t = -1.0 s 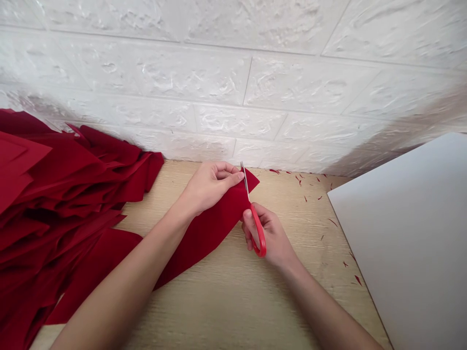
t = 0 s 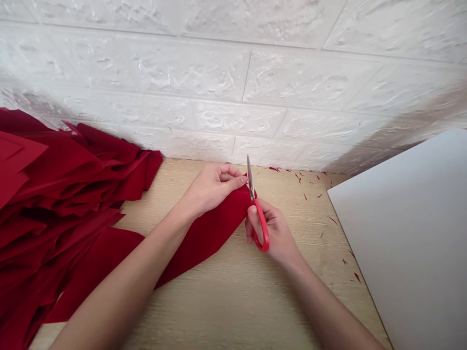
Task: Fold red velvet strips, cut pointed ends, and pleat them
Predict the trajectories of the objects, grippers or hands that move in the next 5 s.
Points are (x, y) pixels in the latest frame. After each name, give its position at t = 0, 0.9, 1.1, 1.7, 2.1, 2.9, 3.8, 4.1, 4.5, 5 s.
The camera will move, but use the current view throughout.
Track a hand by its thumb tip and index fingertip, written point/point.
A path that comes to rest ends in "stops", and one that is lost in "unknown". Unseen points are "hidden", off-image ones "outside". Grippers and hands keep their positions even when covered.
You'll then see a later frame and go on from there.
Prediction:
red-handled scissors: (256, 205) (262, 214) (263, 215) (262, 214) (265, 211) (264, 212) (260, 214) (259, 213) (260, 211) (266, 212)
left hand: (249, 177)/(244, 183) (256, 171)/(250, 179) (257, 172)/(250, 180) stops
right hand: (246, 202)/(250, 221) (247, 213)/(253, 224) (245, 214)/(254, 224) (241, 216)/(257, 226) (250, 211)/(257, 225) (247, 212)/(257, 225) (242, 216)/(258, 227) (241, 216)/(254, 226) (249, 212)/(258, 228) (257, 212)/(259, 225)

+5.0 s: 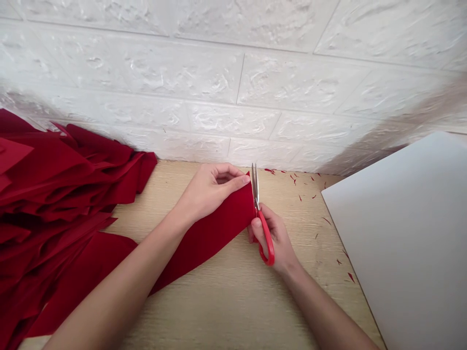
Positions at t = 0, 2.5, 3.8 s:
red-handled scissors: (260, 215) (287, 195) (281, 203)
red velvet strip with pointed ends: (195, 241) (171, 279) (185, 242)
left hand: (253, 177)/(248, 185) (174, 332)/(196, 307) (169, 221)/(179, 211)
right hand: (251, 215)/(254, 227) (284, 199)/(294, 200) (221, 258)/(226, 206)

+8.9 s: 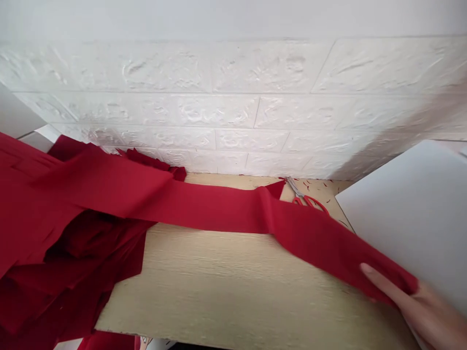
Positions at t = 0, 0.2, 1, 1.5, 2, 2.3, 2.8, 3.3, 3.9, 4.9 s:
long rectangular red velvet strip: (244, 210) (241, 213) (221, 233) (231, 224) (239, 227) (252, 234) (242, 243) (241, 249) (239, 254) (241, 254)

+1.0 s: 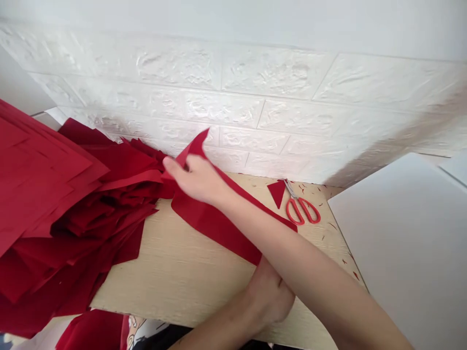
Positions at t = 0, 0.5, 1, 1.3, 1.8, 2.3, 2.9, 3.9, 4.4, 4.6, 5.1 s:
long rectangular red velvet strip: (219, 224) (229, 217) (235, 222) (247, 229) (238, 237) (236, 242) (234, 246) (235, 247) (211, 237) (214, 243) (219, 256)
right hand: (160, 149)/(185, 175) (279, 212)/(281, 215) (293, 247)/(305, 265) (311, 258)/(315, 265) (309, 244)/(311, 248) (305, 241)/(314, 239) (300, 236)/(310, 243) (306, 236)/(312, 244) (318, 233)/(320, 236) (316, 231)/(318, 236) (326, 223)/(290, 227)

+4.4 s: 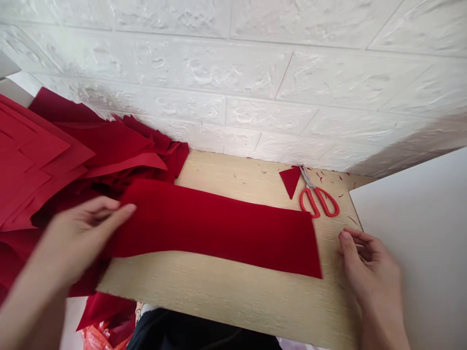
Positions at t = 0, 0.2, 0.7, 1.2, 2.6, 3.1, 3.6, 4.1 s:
long rectangular red velvet strip: (215, 228) (218, 235) (224, 248) (248, 259) (225, 248) (217, 238) stops
right hand: (340, 231)/(340, 233) (340, 230)/(339, 233) (358, 225)/(308, 224) (335, 240)/(338, 230) (325, 255)/(325, 246) (323, 252)/(326, 236) (318, 252)/(323, 241) (315, 255)/(313, 239)

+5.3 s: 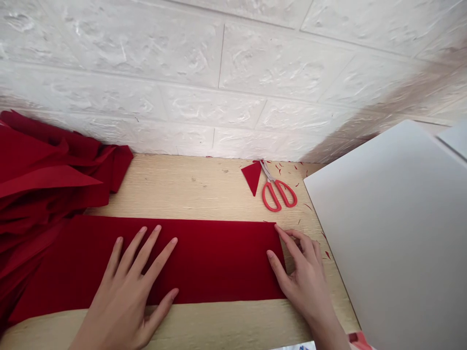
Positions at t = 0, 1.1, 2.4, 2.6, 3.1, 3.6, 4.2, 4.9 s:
left hand: (170, 286)/(176, 240) (172, 285)/(178, 240) (133, 250)/(127, 217) (116, 243)/(99, 213) (114, 246)/(94, 216) (120, 246)/(93, 215) (114, 247)/(84, 218) (81, 235)/(69, 206)
right hand: (271, 249)/(275, 225) (284, 243)/(276, 221) (247, 245)/(255, 215) (247, 245)/(255, 215) (118, 288)/(146, 226) (215, 248)/(227, 214) (255, 244)/(270, 214) (256, 243)/(273, 214)

